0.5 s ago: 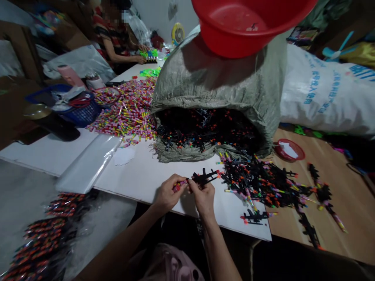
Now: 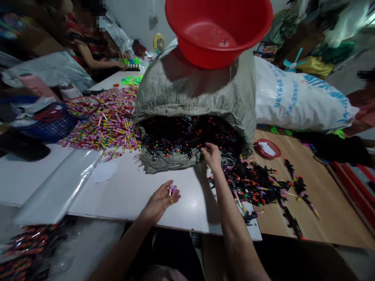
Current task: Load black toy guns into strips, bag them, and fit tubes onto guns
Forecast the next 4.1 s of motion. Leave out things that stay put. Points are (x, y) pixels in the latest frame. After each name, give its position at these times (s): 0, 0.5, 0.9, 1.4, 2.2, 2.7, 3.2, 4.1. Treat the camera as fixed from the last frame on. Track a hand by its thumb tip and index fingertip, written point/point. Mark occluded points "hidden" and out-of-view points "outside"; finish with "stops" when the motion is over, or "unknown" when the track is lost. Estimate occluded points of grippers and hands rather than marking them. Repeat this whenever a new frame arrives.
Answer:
handful of pink and yellow tubes: (172, 191) (158, 173) (153, 162) (147, 152) (156, 181) (163, 187) (166, 189) (166, 194)
bunch of black toy guns: hidden hidden hidden (168, 152) (168, 174) (186, 184) (190, 186) (195, 187)
left hand: (175, 194)/(172, 182) (163, 169)/(160, 168) (159, 159)/(155, 159) (153, 149)/(149, 149) (165, 178)/(165, 177) (169, 183)/(171, 180) (173, 185)/(176, 183) (174, 190)/(175, 189)
right hand: (200, 149)/(204, 145) (172, 164)/(170, 163) (184, 173)/(183, 164) (178, 153)/(171, 148) (174, 178)/(173, 169) (178, 187)/(181, 187) (176, 188)/(178, 188) (183, 188)/(184, 189)

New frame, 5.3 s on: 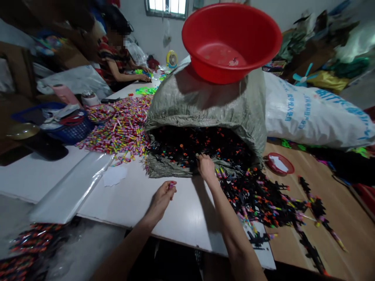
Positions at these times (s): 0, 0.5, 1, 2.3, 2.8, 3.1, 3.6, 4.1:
bunch of black toy guns: (197, 164) (182, 186) (201, 200) (189, 181) (184, 185) (195, 189) (186, 191) (198, 198)
handful of pink and yellow tubes: hidden hidden hidden hidden hidden hidden (167, 187) (175, 195)
left hand: (177, 185)/(176, 184) (178, 188)/(178, 183) (181, 195)/(187, 190) (129, 151)/(131, 149) (119, 144)/(122, 143) (130, 151)/(132, 149) (172, 189)/(174, 181) (179, 194)/(183, 188)
right hand: (199, 161)/(193, 158) (179, 197)/(185, 200) (185, 200)/(185, 200) (184, 188)/(187, 185) (180, 191)/(184, 190) (184, 190)/(188, 191) (176, 190)/(176, 190) (185, 195)/(185, 195)

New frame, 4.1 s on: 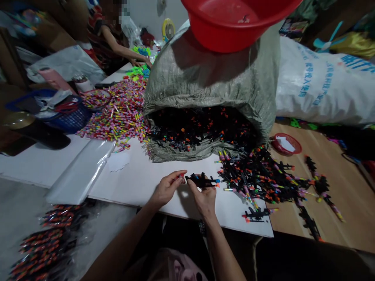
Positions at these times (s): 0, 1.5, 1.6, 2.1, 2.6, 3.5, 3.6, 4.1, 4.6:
handful of pink and yellow tubes: (180, 179) (166, 160) (167, 168) (174, 175) (176, 176) (182, 185) (182, 186) hidden hidden
black toy gun: hidden hidden (180, 170) (189, 170) (204, 168) (199, 179) (196, 176) hidden hidden
left hand: (183, 178)/(187, 172) (171, 162)/(169, 156) (175, 169)/(175, 166) (183, 178)/(180, 168) (181, 177)/(182, 172) (184, 190)/(190, 180) (183, 189)/(190, 177) (116, 148)/(121, 148) (130, 144)/(131, 144)

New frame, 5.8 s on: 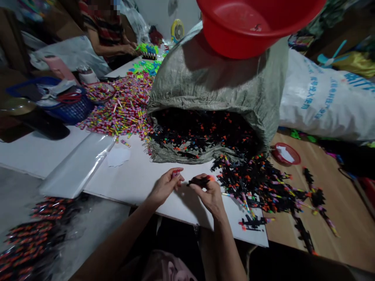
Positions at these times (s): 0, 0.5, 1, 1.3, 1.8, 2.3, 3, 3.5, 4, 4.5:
black toy gun: (200, 182) (199, 184) (239, 177) hidden hidden hidden hidden hidden hidden hidden
handful of pink and yellow tubes: (176, 174) (178, 181) (180, 179) (182, 185) (180, 177) (185, 189) (188, 184) hidden hidden hidden
black toy gun: hidden hidden hidden hidden (198, 185) (193, 191) (206, 188) (228, 183) hidden hidden
left hand: (184, 175)/(184, 171) (184, 182)/(186, 174) (184, 183)/(185, 172) (187, 186)/(186, 182) (191, 178)/(186, 174) (194, 191)/(191, 188) (188, 184)/(192, 182) (182, 188)/(186, 175) (170, 168)/(172, 159) (173, 149)/(177, 149)
right hand: (190, 183)/(191, 182) (186, 181)/(188, 181) (230, 176)/(226, 175) (213, 164)/(213, 162) (190, 198)/(188, 197) (195, 202)/(194, 191) (193, 189)/(194, 186) (215, 183)/(215, 184) (190, 156)/(186, 156) (184, 166)/(185, 164)

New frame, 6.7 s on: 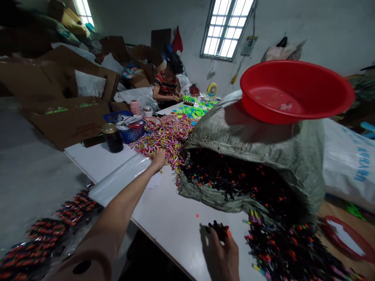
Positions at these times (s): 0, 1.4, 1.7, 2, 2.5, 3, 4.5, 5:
bunch of black toy guns: (220, 230) (233, 245) (231, 253) (236, 246) hidden hidden hidden hidden
handful of pink and yellow tubes: hidden (204, 234) (202, 231) (209, 247) (200, 225) (209, 218) (201, 223) (201, 224)
bunch of black toy guns: hidden hidden hidden hidden hidden (232, 200) (234, 238) (252, 241)
left hand: (170, 156)/(169, 156) (211, 234)/(212, 231) (215, 235)/(211, 230) (213, 245)/(217, 242) (211, 220)/(205, 213) (222, 216)/(216, 217) (212, 224)/(213, 222) (212, 226)/(213, 225)
right hand: (210, 229)/(211, 228) (219, 236)/(216, 237) (219, 239)/(218, 240) (219, 236)/(217, 239) (237, 205)/(239, 199) (225, 199)/(230, 196) (218, 230)/(220, 230) (234, 229)/(233, 234)

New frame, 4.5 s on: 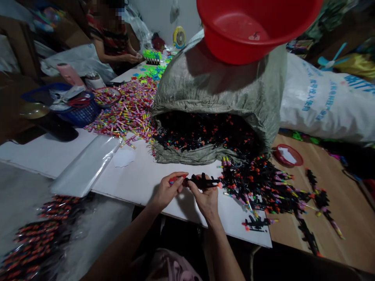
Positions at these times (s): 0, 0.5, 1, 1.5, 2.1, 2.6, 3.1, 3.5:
handful of pink and yellow tubes: (175, 180) (177, 180) (184, 182) (185, 183) (184, 179) (181, 180) (188, 191) (177, 176)
bunch of black toy guns: (203, 182) (219, 179) (208, 177) (210, 184) (237, 173) (207, 182) (210, 181) hidden
left hand: (184, 177)/(188, 175) (186, 179)/(189, 177) (191, 183)/(191, 183) (191, 182)/(193, 178) (189, 180)/(189, 174) (188, 180)/(188, 178) (193, 191)/(196, 189) (184, 176)/(179, 165)
right hand: (189, 180)/(192, 179) (204, 175)/(204, 179) (197, 177)/(197, 180) (196, 182)/(198, 181) (222, 171)/(223, 173) (194, 180)/(195, 180) (196, 184)/(197, 184) (212, 153)/(212, 150)

